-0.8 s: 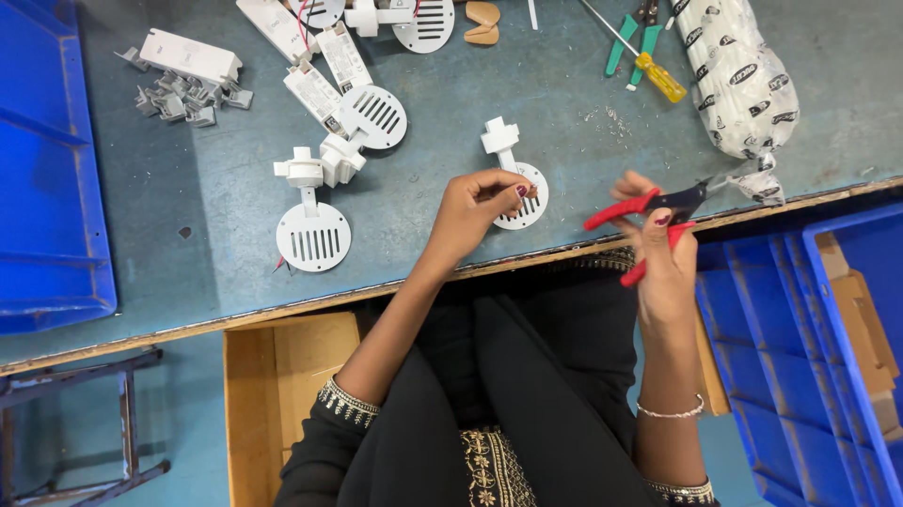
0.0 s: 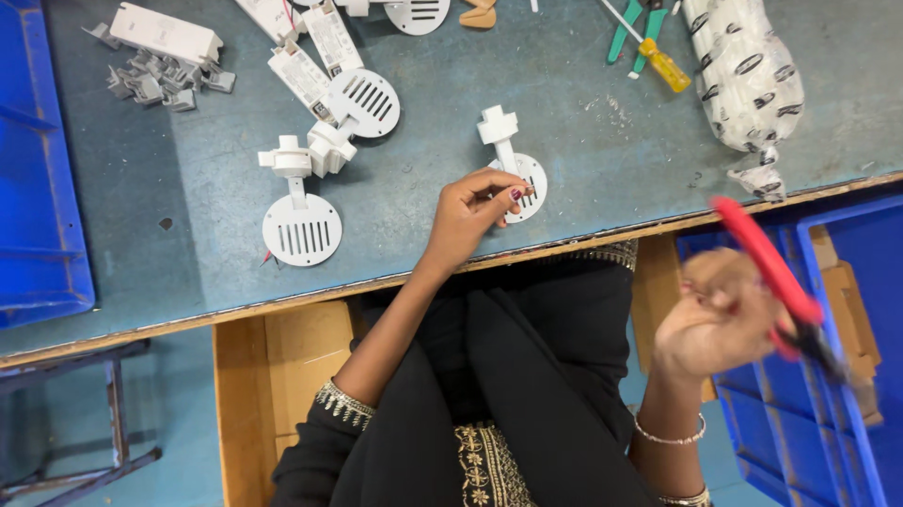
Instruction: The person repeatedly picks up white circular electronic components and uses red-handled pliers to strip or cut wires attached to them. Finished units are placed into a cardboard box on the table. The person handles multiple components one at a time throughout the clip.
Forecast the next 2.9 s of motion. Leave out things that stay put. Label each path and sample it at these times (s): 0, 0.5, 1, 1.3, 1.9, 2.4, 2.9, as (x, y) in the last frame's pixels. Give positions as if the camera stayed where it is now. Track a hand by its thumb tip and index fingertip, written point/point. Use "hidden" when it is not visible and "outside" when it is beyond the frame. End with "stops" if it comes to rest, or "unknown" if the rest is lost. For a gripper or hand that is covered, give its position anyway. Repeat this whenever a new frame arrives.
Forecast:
red-handled pliers: (790, 307) (664, 244) (641, 266) (678, 258) (662, 257) (480, 271) (445, 269)
white circular slotted component with wires: (515, 177) (516, 182) (515, 174) (520, 25) hidden hidden hidden
left hand: (514, 194)/(524, 189) (520, 198)/(532, 195) (517, 189)/(528, 184) outside (560, 94)/(562, 34) (433, 298)/(438, 270) (384, 303)/(387, 265)
right hand: (719, 268)/(701, 290) (643, 252)/(637, 264) (622, 276)/(628, 312) (649, 268)/(649, 304) (642, 267)/(640, 303) (484, 291)/(501, 316) (430, 304)/(404, 276)

